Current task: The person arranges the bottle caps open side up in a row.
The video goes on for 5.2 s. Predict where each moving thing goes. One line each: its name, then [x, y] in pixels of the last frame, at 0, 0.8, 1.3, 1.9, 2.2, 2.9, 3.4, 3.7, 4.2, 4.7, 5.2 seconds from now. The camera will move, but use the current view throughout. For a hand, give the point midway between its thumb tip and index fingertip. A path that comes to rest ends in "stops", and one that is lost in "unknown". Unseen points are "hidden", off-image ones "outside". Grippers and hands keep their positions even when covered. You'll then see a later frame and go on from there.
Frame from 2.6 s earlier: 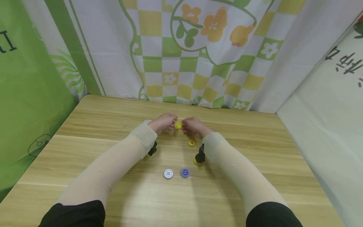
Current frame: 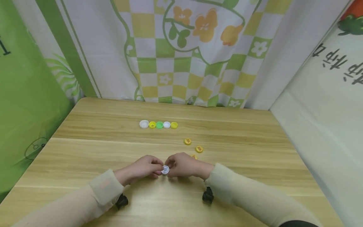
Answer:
small white bottle cap with printed top: [165, 170] [164, 156] [167, 141] [171, 133] [174, 127] [179, 123] [179, 123] [181, 122] [181, 123] stops
left hand: [167, 167] [166, 153] [168, 139] [171, 131] [173, 125] [178, 118] [181, 117] [182, 114] [183, 114] [180, 117] [181, 121]
right hand: [169, 171] [168, 157] [171, 141] [176, 131] [179, 126] [186, 121] [186, 120] [187, 119] [187, 121] [188, 123] [187, 124]

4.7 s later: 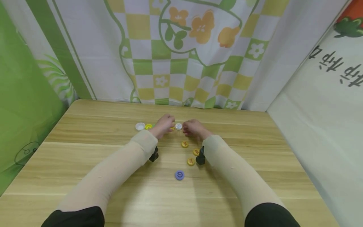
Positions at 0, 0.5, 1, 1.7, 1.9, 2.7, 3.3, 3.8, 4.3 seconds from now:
blue bottle cap: [179, 175] [179, 175] [179, 175] [179, 175] [179, 175] [179, 175] [180, 175] [180, 168] [182, 152]
left hand: [177, 119] [178, 123] [178, 124] [176, 137] [176, 145] [179, 165] [182, 169] [182, 163] [183, 150]
right hand: [186, 125] [184, 126] [183, 126] [185, 133] [184, 140] [187, 170] [184, 177] [183, 169] [186, 154]

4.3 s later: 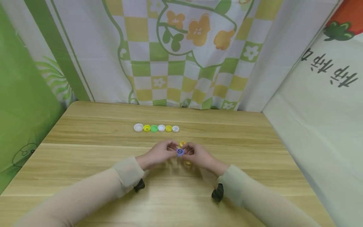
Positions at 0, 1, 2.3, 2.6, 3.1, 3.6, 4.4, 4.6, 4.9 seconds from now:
blue bottle cap: [180, 152] [183, 135] [185, 127] stops
left hand: [181, 150] [184, 135] [184, 119] [184, 119] [186, 116] [189, 116] [190, 119] [189, 125] [185, 136]
right hand: [184, 153] [188, 135] [191, 125] [190, 126] [189, 126] [190, 126] [190, 129] [191, 130] [191, 137]

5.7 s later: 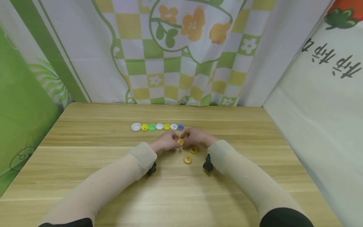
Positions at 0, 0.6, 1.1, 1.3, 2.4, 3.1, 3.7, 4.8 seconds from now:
orange bottle cap: [181, 142] [181, 142] [182, 140] [182, 138] [183, 130] [184, 125] [188, 125] [189, 126]
left hand: [182, 142] [183, 142] [183, 140] [183, 138] [183, 126] [184, 119] [191, 118] [193, 117]
right hand: [185, 142] [185, 144] [186, 143] [186, 141] [188, 128] [191, 123] [194, 123] [194, 125]

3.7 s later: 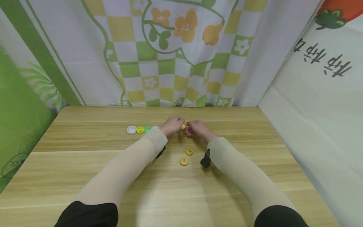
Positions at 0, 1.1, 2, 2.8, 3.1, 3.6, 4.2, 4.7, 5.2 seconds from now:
left hand: [187, 119] [189, 118] [190, 121] [191, 122] [187, 130] [187, 145] [190, 148] [189, 150] [190, 147]
right hand: [190, 124] [189, 126] [188, 127] [191, 129] [193, 133] [195, 144] [194, 150] [192, 152] [191, 151]

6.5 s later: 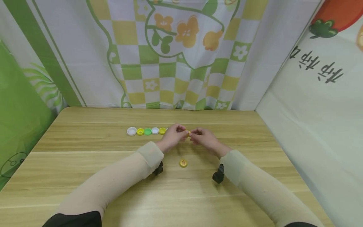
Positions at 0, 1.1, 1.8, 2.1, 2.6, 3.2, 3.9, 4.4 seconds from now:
left hand: [190, 131] [193, 121] [193, 120] [196, 121] [197, 123] [196, 120] [188, 145] [186, 156]
right hand: [192, 134] [199, 125] [196, 128] [197, 129] [197, 130] [197, 131] [192, 148] [189, 160]

